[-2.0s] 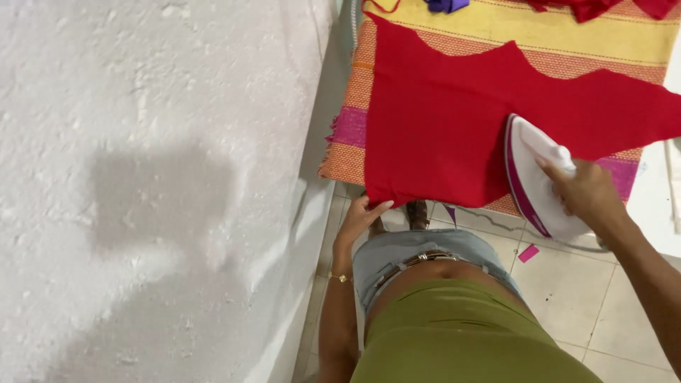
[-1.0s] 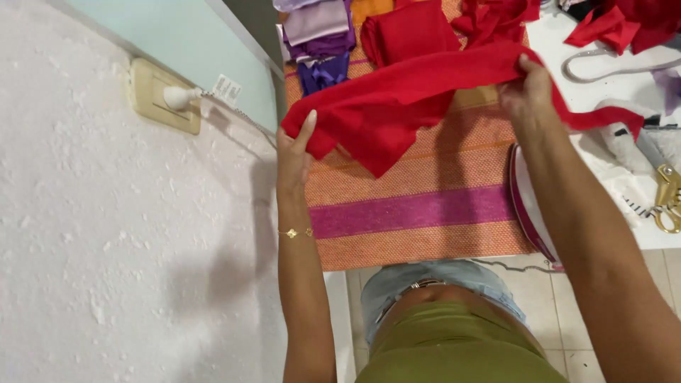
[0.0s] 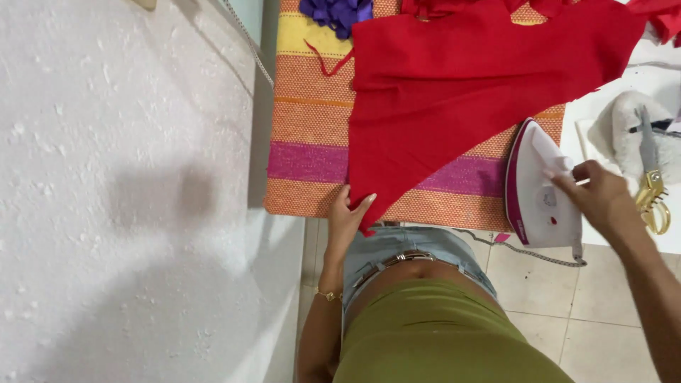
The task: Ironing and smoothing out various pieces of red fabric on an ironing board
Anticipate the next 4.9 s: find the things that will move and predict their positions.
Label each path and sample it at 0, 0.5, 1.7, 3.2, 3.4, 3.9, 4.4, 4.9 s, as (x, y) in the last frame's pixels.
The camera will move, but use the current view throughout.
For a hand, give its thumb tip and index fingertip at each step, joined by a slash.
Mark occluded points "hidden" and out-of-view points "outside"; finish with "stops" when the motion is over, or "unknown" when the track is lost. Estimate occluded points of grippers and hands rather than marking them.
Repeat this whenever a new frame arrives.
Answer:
white and magenta iron: (543, 186) (483, 174) (365, 148) (383, 207) (379, 204) (405, 145) (479, 133) (482, 127)
large irregular red fabric piece: (458, 90) (451, 84) (431, 74) (433, 101) (432, 101) (429, 82) (439, 70) (433, 74)
left hand: (375, 195)/(368, 186) (376, 213)/(369, 203) (370, 213)/(367, 202) (374, 229)/(371, 224) (375, 228)/(371, 224) (371, 231)/(374, 230) (409, 143)/(391, 118) (406, 144)/(388, 118)
right hand: (551, 175)/(572, 179) (471, 164)/(496, 155) (360, 128)/(391, 129) (387, 201)/(411, 189) (382, 196)/(407, 183) (397, 122)/(431, 131) (473, 106)/(500, 134) (474, 101)/(501, 127)

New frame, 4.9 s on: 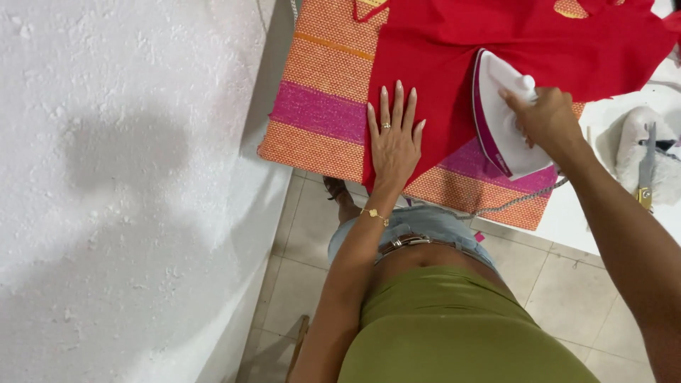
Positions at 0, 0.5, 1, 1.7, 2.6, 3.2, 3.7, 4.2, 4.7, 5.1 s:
white and magenta iron: (511, 115) (524, 127) (532, 122) (402, 181) (524, 205) (396, 149) (371, 153) (352, 155) (362, 154) (380, 151)
large irregular red fabric piece: (468, 53) (478, 52) (466, 69) (458, 72) (471, 67) (463, 72) stops
left hand: (425, 121)/(413, 89) (424, 122)/(414, 90) (355, 172)/(349, 163) (370, 206)/(369, 208) (410, 80)/(409, 68) (329, 66)/(321, 47) (264, 126)/(254, 110) (259, 146)/(249, 133) (262, 152)/(254, 137) (281, 140)/(271, 126)
right hand: (502, 91)/(522, 122) (522, 107)/(532, 136) (525, 96)/(541, 135) (393, 193)/(415, 184) (524, 215)/(543, 212) (377, 149)/(397, 149) (353, 157)/(375, 152) (337, 155)/(358, 148) (342, 160)/(370, 158) (359, 151)/(384, 151)

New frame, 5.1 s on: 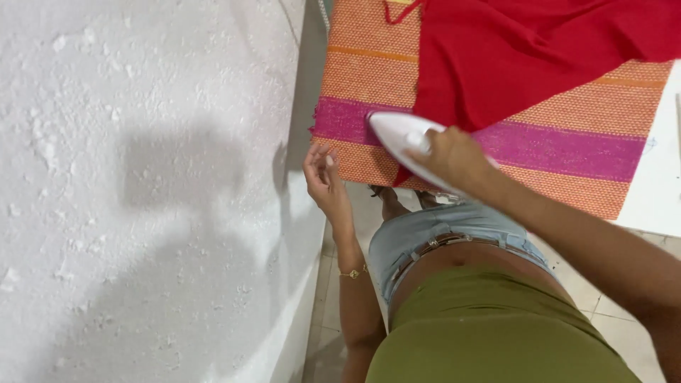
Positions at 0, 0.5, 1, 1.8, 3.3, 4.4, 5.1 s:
white and magenta iron: (428, 153) (579, 162) (621, 155) stops
large irregular red fabric piece: (511, 48) (513, 41) (504, 76) (407, 99) outside outside outside
left hand: (328, 158)/(316, 145) (429, 129)/(405, 125) (428, 179)/(438, 173) outside (471, 14)/outside unknown
right hand: (405, 156)/(431, 151) (587, 172)/(570, 148) (529, 118)/(517, 74) (521, 105)/(467, 46) outside unknown

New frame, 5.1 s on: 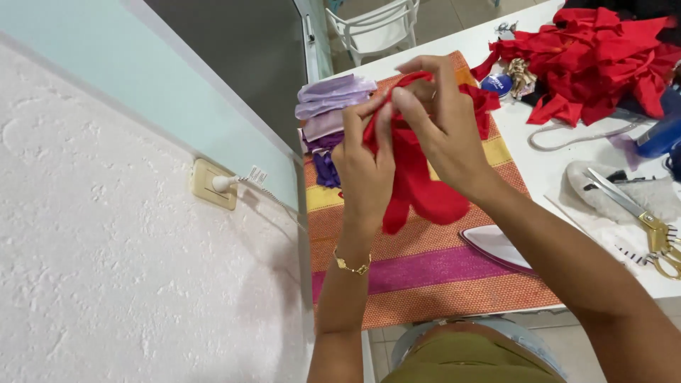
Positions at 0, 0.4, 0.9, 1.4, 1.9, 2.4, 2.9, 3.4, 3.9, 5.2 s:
large irregular red fabric piece: (413, 170) (383, 157) (379, 204) (398, 248) (393, 242) (376, 233) (349, 210) (395, 116) (402, 122) (404, 130)
long red fabric strip: (464, 112) (464, 112) (464, 112) (464, 112) (464, 112) (464, 112) (464, 112) (464, 112) (460, 108) (490, 59)
left hand: (387, 114)/(381, 104) (371, 125)/(383, 115) (368, 244)/(372, 238) (395, 267)/(403, 250) (404, 281)/(397, 245) (361, 232)/(354, 215) (327, 199)/(318, 180) (393, 142)/(372, 127) (433, 119)/(423, 103) (371, 183)/(372, 187)
right hand: (397, 90)/(399, 71) (405, 140)/(399, 115) (420, 240)/(408, 226) (437, 273)/(444, 272) (400, 247)/(412, 245) (414, 224)/(429, 209) (404, 228)/(372, 242) (388, 102)/(396, 100) (463, 114)/(463, 102) unknown

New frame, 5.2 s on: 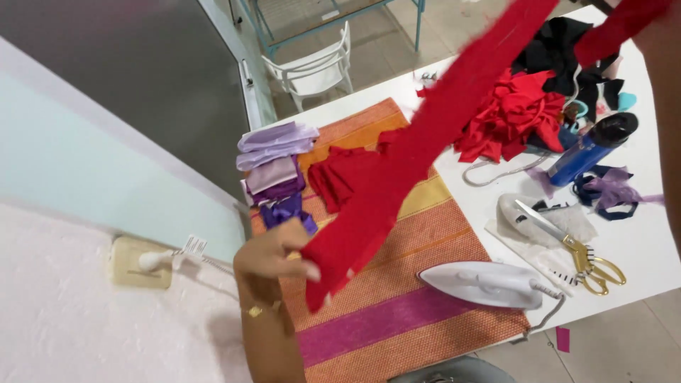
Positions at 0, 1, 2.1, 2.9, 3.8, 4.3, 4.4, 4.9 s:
white and magenta iron: (484, 284) (484, 284) (484, 284) (467, 298) (381, 283) (390, 270) (391, 269) (401, 262)
long red fabric strip: (426, 144) (353, 304) (355, 289) (343, 308) (311, 320) (314, 320) (315, 320) (320, 317)
left hand: (321, 273)/(323, 272) (315, 325)/(300, 311) (330, 314)/(321, 325) (320, 327)/(306, 331) (338, 301)/(326, 277) (366, 289)/(349, 268) (365, 289)/(349, 267) (374, 272)/(356, 253)

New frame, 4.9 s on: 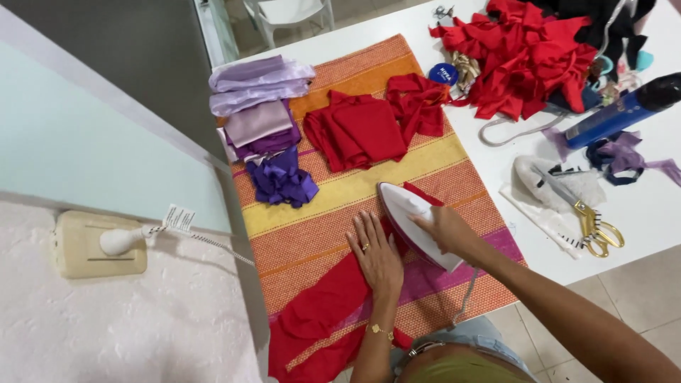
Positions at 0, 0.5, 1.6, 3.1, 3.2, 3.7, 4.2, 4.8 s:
white and magenta iron: (419, 223) (420, 213) (399, 238) (380, 237) (394, 244) (410, 204) (472, 191) (480, 182)
long red fabric strip: (340, 287) (337, 291) (355, 276) (319, 306) (321, 309) (328, 301) (366, 263) (364, 270)
left hand: (390, 235)/(372, 214) (386, 235)/(372, 213) (345, 284)/(325, 265) (358, 262)/(338, 245) (362, 259)/(341, 241) (362, 259)/(342, 240) (357, 265)/(335, 249) (345, 286)/(334, 289)
right hand: (409, 219)/(425, 229) (415, 208)/(431, 222) (394, 242)/(416, 254) (376, 238)/(395, 247) (386, 237)/(406, 248) (408, 202)/(427, 218) (466, 185)/(490, 186) (422, 182)/(426, 182)

